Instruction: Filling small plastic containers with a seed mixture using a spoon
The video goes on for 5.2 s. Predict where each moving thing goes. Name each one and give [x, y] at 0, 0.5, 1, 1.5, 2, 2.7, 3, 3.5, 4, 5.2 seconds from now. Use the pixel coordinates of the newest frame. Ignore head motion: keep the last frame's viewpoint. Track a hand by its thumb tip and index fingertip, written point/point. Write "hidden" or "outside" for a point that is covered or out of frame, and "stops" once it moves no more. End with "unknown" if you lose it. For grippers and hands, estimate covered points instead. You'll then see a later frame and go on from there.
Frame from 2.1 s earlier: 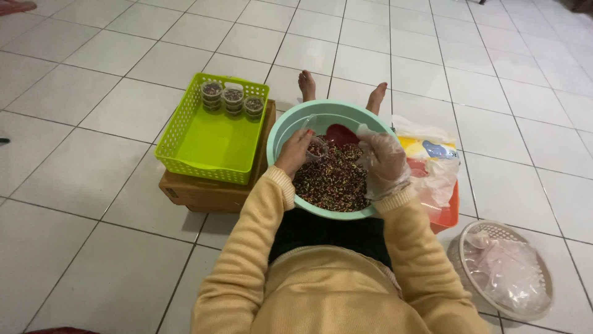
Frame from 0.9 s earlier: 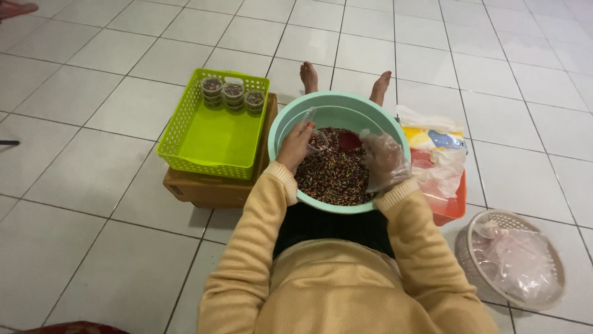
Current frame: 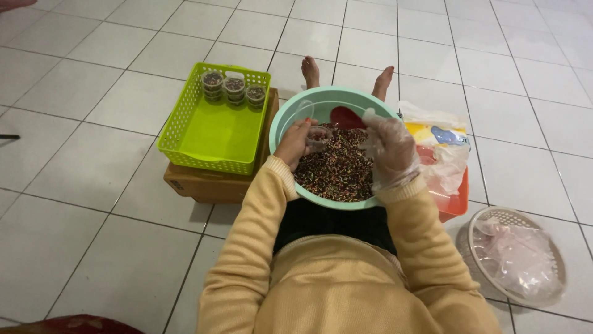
red plastic spoon: [347, 118] [353, 140] [342, 120] [349, 142] [337, 124] [345, 139] [348, 128] [342, 128] [348, 134] [351, 135]
right hand: [367, 118]/[362, 127] [358, 136]/[360, 133] [362, 112]/[364, 120] [356, 137]/[355, 132] [360, 119]/[349, 114] [351, 138]/[350, 134] [362, 130]/[358, 126] [353, 117]/[379, 65] [358, 135]/[358, 131] [363, 132]/[361, 129]

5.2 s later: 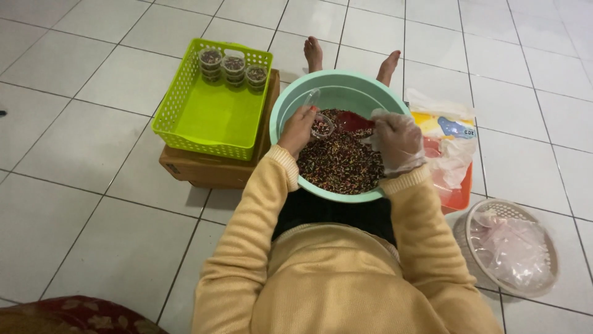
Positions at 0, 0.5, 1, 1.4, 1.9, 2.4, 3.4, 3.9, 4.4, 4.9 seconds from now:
red plastic spoon: [355, 122] [351, 114] [352, 128] [345, 113] [348, 128] [356, 121] [352, 125] [348, 113] [355, 127] [345, 111]
right hand: [367, 119]/[366, 116] [374, 100]/[370, 90] [364, 125]/[360, 120] [373, 117]/[364, 112] [360, 134]/[359, 125] [379, 114]/[372, 115] [362, 120]/[362, 118] [367, 117]/[387, 57] [363, 126]/[363, 121] [363, 108]/[354, 95]

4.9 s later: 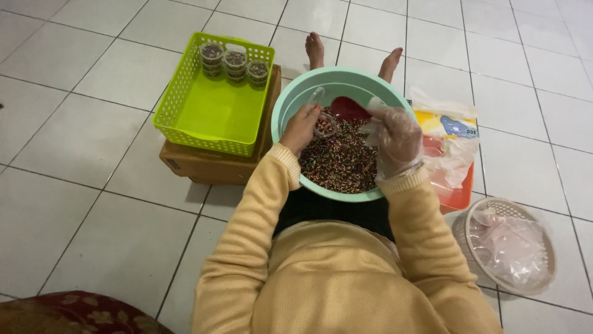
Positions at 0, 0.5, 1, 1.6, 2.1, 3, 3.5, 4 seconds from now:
red plastic spoon: [349, 109] [353, 130] [341, 113] [353, 128] [346, 113] [359, 124] [352, 108] [357, 131]
right hand: [367, 106]/[359, 93] [361, 118]/[362, 114] [365, 105]/[359, 108] [359, 128]/[362, 123] [377, 114]/[363, 112] [371, 121]/[369, 117] [367, 112]/[367, 107] [365, 126]/[365, 125]

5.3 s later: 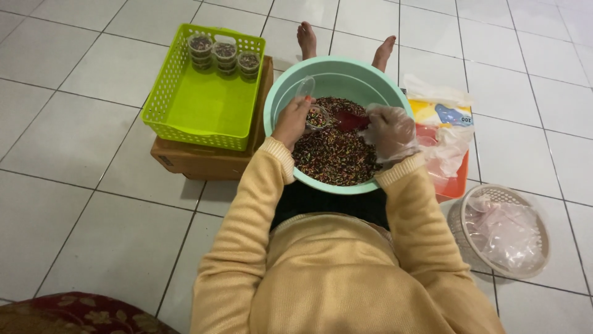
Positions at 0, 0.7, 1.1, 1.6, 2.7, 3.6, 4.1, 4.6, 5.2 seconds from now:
red plastic spoon: [351, 121] [340, 106] [347, 119] [351, 111] [349, 116] [350, 119] [337, 110] [342, 106] [348, 94]
small clear plastic cup with hinged lid: [316, 117] [318, 121] [317, 119] [317, 120] [316, 118] [317, 117] [315, 120] [313, 107] [313, 104]
left hand: [309, 98]/[317, 103] [311, 100]/[317, 104] [309, 98]/[317, 103] [312, 101]/[318, 105] [311, 100]/[317, 103] [308, 99]/[316, 102] [309, 98]/[316, 102] [302, 85]/[310, 89] [300, 85]/[308, 86]
right hand: [361, 117]/[359, 113] [372, 113]/[366, 105] [362, 119]/[356, 113] [367, 108]/[362, 106] [362, 111]/[361, 108] [362, 112]/[361, 109] [363, 112]/[358, 106] [353, 98]/[352, 92] [377, 84]/[372, 84]

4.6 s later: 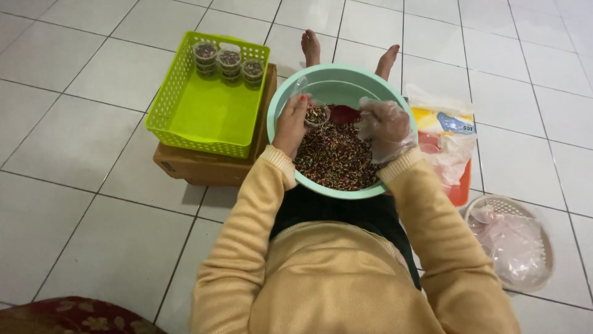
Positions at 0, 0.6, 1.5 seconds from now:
red plastic spoon: [345, 114] [351, 102] [351, 125]
right hand: [356, 106]/[355, 101] [380, 93]/[376, 92] [374, 112]/[370, 116]

